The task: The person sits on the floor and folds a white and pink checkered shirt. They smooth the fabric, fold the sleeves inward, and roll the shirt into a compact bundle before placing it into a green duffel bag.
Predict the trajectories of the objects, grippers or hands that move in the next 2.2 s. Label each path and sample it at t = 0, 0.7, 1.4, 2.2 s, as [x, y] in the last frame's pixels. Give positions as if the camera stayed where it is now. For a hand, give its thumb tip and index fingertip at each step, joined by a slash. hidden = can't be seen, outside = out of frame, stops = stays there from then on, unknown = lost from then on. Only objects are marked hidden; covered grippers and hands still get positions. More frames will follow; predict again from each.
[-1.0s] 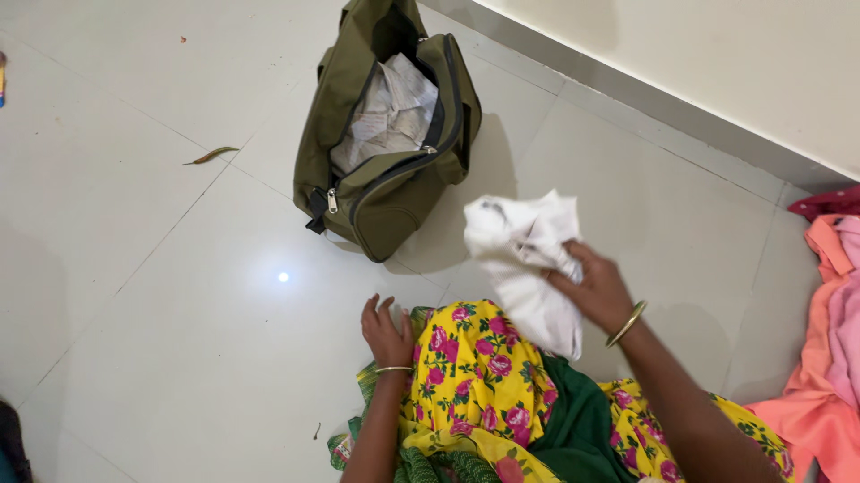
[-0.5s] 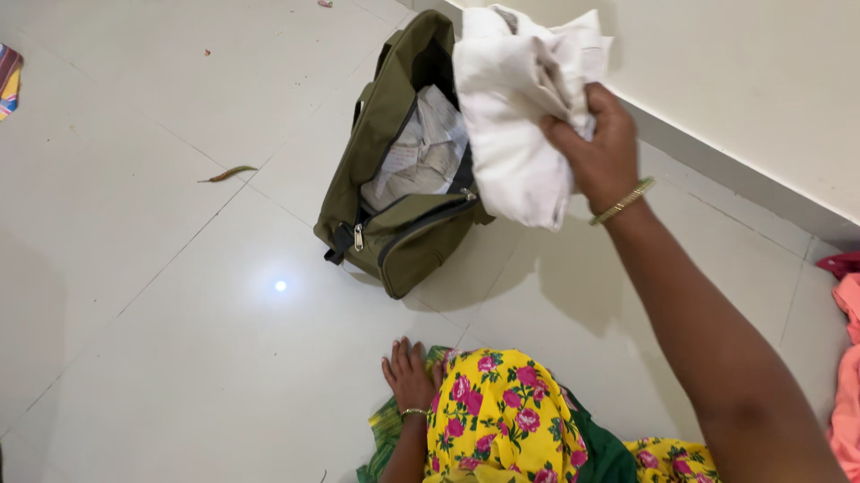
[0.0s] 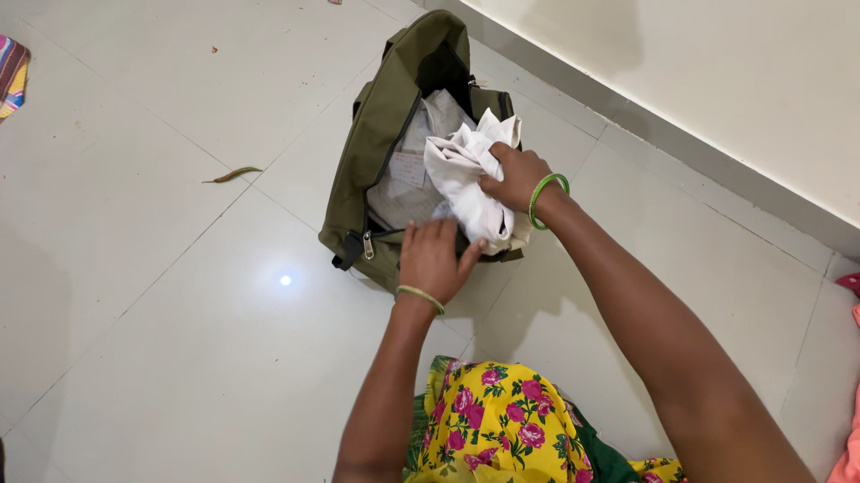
folded white shirt: [473, 177] [457, 217] [439, 221] [455, 207]
olive green duffel bag: [417, 164] [430, 218] stops
left hand: [477, 246]/[455, 229] [434, 257]/[430, 248] [389, 244]/[372, 236] [420, 264]/[400, 244]
right hand: [484, 186]/[494, 159] [467, 229]/[474, 199] [489, 173]/[472, 164] [469, 217]/[467, 185]

